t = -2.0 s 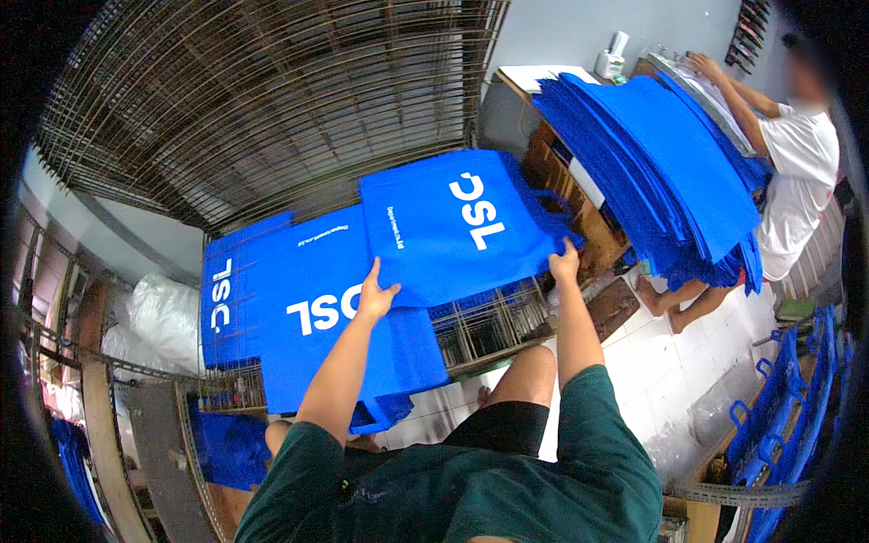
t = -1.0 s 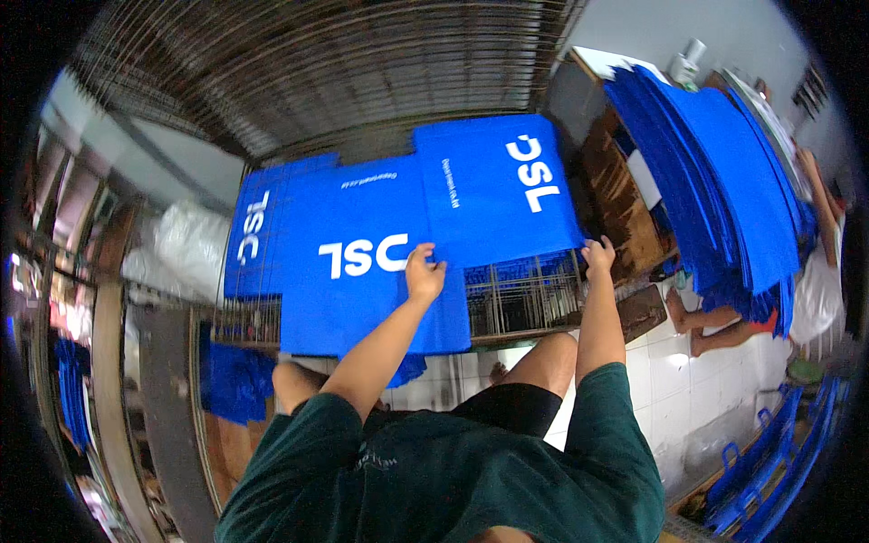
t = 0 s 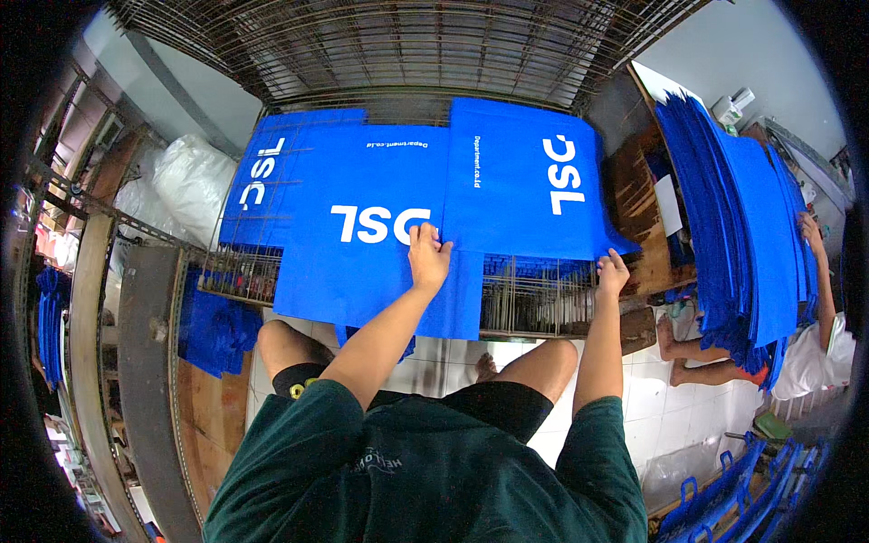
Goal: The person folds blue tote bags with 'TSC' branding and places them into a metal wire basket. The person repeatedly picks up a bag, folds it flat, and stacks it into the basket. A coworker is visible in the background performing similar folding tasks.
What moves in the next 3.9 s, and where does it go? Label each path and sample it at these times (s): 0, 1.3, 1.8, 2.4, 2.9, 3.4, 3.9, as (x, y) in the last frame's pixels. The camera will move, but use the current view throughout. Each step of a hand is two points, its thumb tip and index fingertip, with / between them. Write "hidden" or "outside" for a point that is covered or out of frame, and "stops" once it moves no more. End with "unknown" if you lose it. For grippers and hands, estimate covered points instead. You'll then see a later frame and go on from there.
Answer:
blue DSL tote bag: hidden (781, 244) (788, 247) (845, 242) (762, 195) (680, 344) (485, 260)
left hand: (449, 245)/(435, 238) (422, 333)/(409, 328) (435, 336)/(422, 329) (537, 272)/(567, 320) (564, 257)/(592, 289) (457, 107)/(490, 111) (180, 10)/outside
right hand: (604, 259)/(611, 249) (725, 217)/(739, 204) (747, 207)/(750, 200) unknown

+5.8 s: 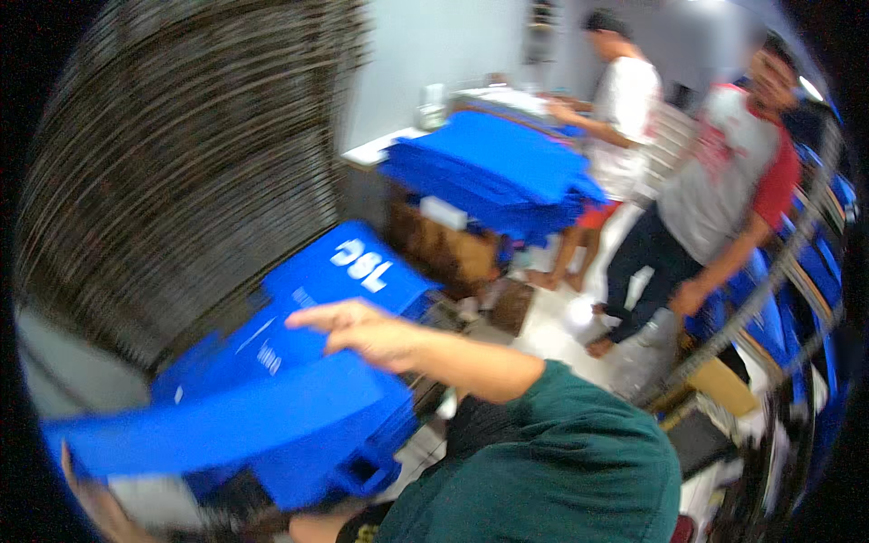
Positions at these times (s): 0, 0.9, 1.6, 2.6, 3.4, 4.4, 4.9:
blue DSL tote bag: (231, 414) (183, 400) (204, 411) (199, 393) stops
blue DSL tote bag: hidden hidden hidden (374, 194) (524, 152) (608, 180) (645, 213)
hinged wire rack shelf: (190, 183) (190, 183) (190, 183) (190, 183) (223, 148) (236, 182) (291, 337)
right hand: (331, 354)/(290, 325) (248, 392)/(239, 373) (264, 392)/(260, 391) (463, 200)/(440, 185) (590, 205)/(597, 207) (675, 181)/(683, 167) (720, 121)/(717, 105)

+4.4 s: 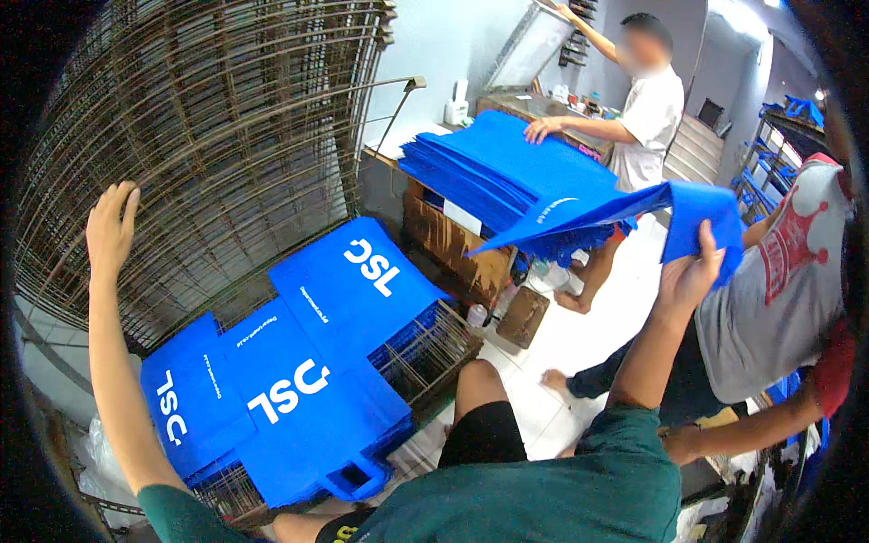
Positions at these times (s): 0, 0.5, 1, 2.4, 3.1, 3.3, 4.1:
blue DSL tote bag: (631, 210) (668, 253) hidden (275, 393) (290, 419) (280, 418) (291, 398)
hinged wire rack shelf: (224, 183) (281, 348) (289, 371) (281, 373) stops
left hand: (133, 195)/(127, 185) (248, 407)/(241, 399) (336, 461)/(315, 443) (208, 451)/(175, 423) (224, 446)/(203, 401) (210, 456)/(181, 408) (256, 470)/(237, 450)
right hand: (705, 222)/(715, 204) (764, 162)/(761, 142) unknown

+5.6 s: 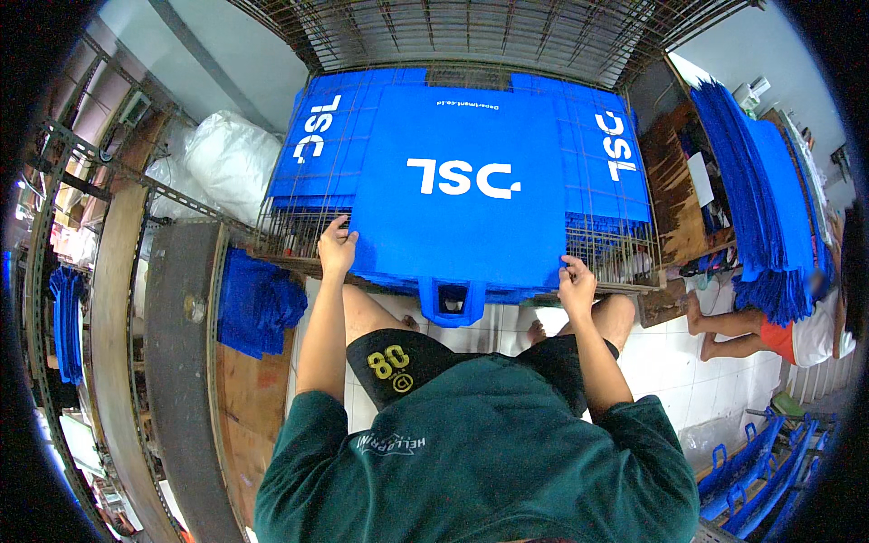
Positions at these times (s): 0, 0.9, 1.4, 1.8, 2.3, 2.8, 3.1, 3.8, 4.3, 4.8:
blue DSL tote bag: hidden hidden hidden hidden hidden hidden hidden (780, 181) (787, 251) (731, 289)
left hand: (355, 235)/(345, 218) (356, 234)/(346, 218) (355, 235)/(345, 220) (350, 236)/(334, 221) (317, 264)/(292, 253) (326, 294)/(302, 283) (325, 284)/(298, 271) (422, 231)/(411, 212) (652, 177)/(681, 221) (631, 168)/(643, 134)
right hand: (563, 272)/(563, 259) (565, 270)/(563, 259) (565, 269)/(564, 258) (564, 268)/(568, 256) (603, 269)/(612, 262) (718, 257)/(724, 253) (816, 281)/(807, 278) (805, 259)/(804, 259) (839, 348)/(845, 320) (815, 400)/(827, 367)

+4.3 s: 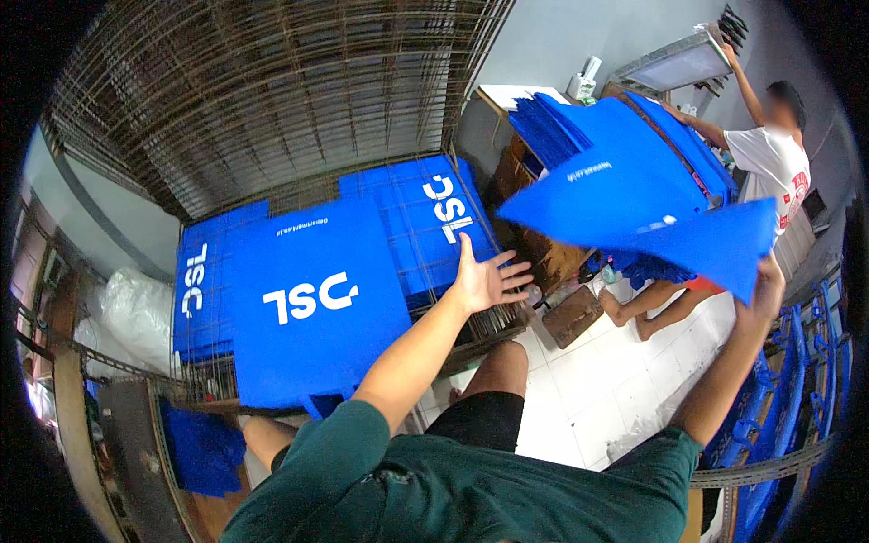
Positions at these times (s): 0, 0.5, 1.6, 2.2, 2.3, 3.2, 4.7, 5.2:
blue DSL tote bag: (645, 217) (549, 312) (423, 225) (427, 219) (429, 217) (423, 217) stops
left hand: (464, 232)/(518, 253) (365, 267)/(391, 218) (362, 289)/(342, 270) (368, 293)/(353, 289) (367, 295)/(355, 293) (364, 293)/(351, 287) (319, 458)/(301, 448) (322, 475)/(305, 462)
right hand: (760, 262)/(754, 231) (753, 333)/(753, 293) (530, 243)/(528, 224) (540, 238)/(537, 228) (540, 239)/(536, 227) (537, 243)/(536, 232) (523, 295)/(533, 288) (524, 292)/(533, 292)

